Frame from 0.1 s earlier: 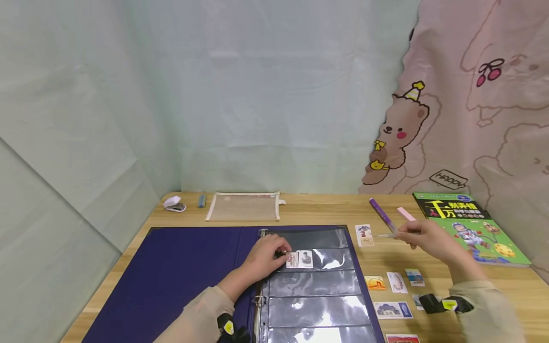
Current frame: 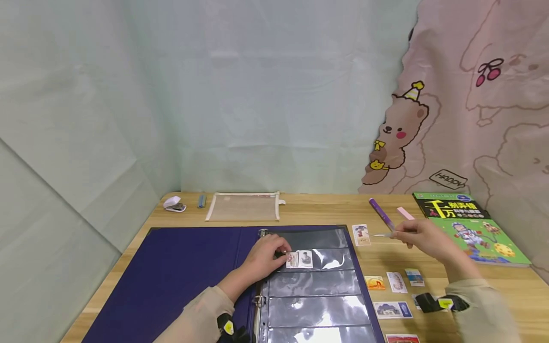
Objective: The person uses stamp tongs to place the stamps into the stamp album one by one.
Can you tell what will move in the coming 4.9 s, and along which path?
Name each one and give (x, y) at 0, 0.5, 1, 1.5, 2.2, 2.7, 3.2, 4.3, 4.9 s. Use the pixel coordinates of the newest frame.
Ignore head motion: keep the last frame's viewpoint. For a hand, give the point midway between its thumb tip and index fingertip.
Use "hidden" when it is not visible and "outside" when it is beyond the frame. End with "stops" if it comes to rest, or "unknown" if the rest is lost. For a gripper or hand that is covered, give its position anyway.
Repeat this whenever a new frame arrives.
metal stamp tongs: (387, 235) (369, 234) (358, 232) (348, 236) (345, 242) (345, 244) (344, 239) (340, 243) (340, 244)
stamp with colorful figure: (361, 234) (344, 235) (333, 233) (324, 238) (323, 246) (323, 249) (324, 250) (327, 258) (328, 260)
right hand: (385, 236) (367, 236) (354, 235) (344, 237) (342, 244) (343, 245) (342, 239) (338, 242) (339, 243)

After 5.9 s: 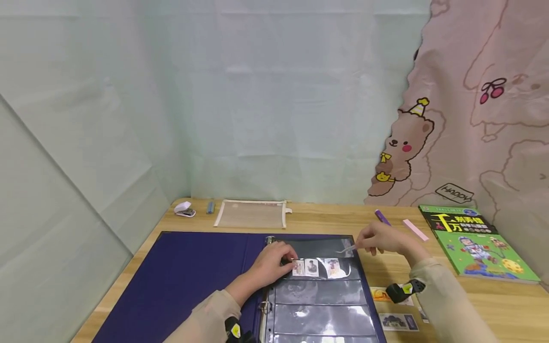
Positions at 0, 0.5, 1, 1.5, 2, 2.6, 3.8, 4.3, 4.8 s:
metal stamp tongs: (353, 248) (362, 256) (375, 266) (393, 271) (404, 281) (406, 285) (410, 291) (408, 292) (403, 294)
left hand: (287, 264) (287, 265) (288, 270) (284, 279) (287, 286) (285, 287) (289, 289) stops
right hand: (348, 249) (360, 257) (373, 266) (392, 273) (402, 285) (404, 287) (407, 292) (404, 294) (403, 297)

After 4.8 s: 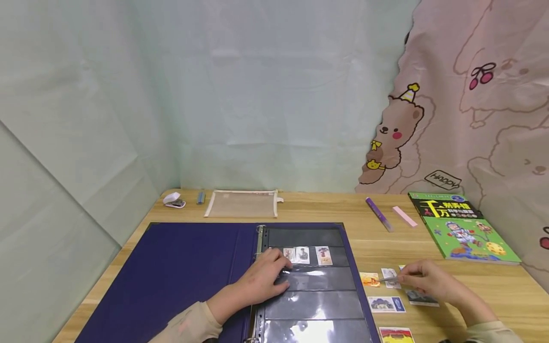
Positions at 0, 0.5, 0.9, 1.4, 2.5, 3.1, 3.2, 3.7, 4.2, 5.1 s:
metal stamp tongs: (391, 279) (395, 277) (397, 270) (384, 263) (339, 254) (324, 250) (322, 251) (314, 258) (317, 264) (320, 262)
orange and yellow stamp: (370, 279) (373, 277) (372, 271) (359, 262) (318, 263) (303, 260) (301, 261) (293, 267) (296, 273) (297, 275)
right hand: (391, 282) (395, 281) (395, 274) (381, 265) (333, 257) (318, 254) (316, 256) (311, 261) (314, 264) (318, 262)

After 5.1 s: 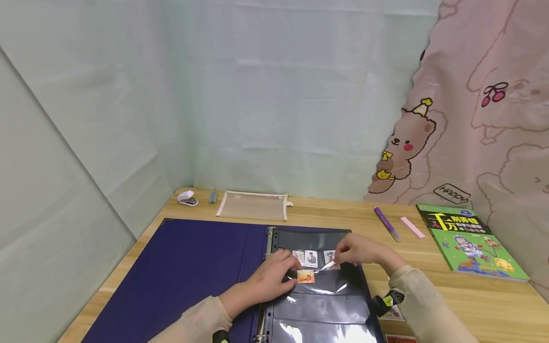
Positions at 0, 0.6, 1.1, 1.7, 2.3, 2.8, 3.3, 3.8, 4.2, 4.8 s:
metal stamp tongs: (329, 265) (326, 263) (326, 264) (333, 255) (355, 257) (377, 264) (398, 275) (424, 284) stops
right hand: (327, 265) (322, 262) (322, 264) (329, 258) (352, 258) (376, 265) (399, 277) (424, 285) (432, 288) (426, 286)

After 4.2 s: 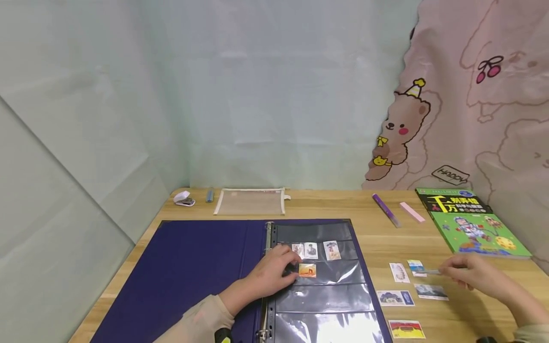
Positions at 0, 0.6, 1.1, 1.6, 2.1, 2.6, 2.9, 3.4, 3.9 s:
metal stamp tongs: (433, 271) (429, 270) (423, 272) (421, 273) (421, 266) (419, 257) (413, 253) (397, 246) (379, 242)
white stamp with gray oval design: (399, 272) (399, 272) (397, 274) (393, 273) (392, 268) (391, 260) (386, 256) (369, 251) (353, 247)
right hand: (433, 273) (428, 271) (422, 271) (419, 271) (423, 266) (420, 257) (414, 253) (396, 247) (378, 243)

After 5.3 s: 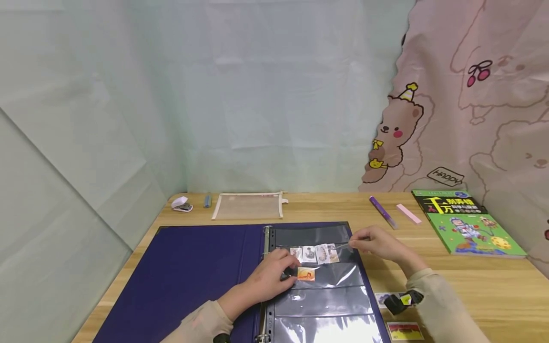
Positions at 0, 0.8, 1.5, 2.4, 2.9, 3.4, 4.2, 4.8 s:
metal stamp tongs: (345, 245) (343, 254) (344, 255) (344, 259) (344, 259) (349, 251) (371, 243) (406, 253)
white stamp with gray oval design: (323, 253) (321, 264) (323, 267) (325, 273) stops
right hand: (342, 248) (340, 254) (341, 254) (341, 257) (342, 257) (346, 249) (370, 242) (406, 254)

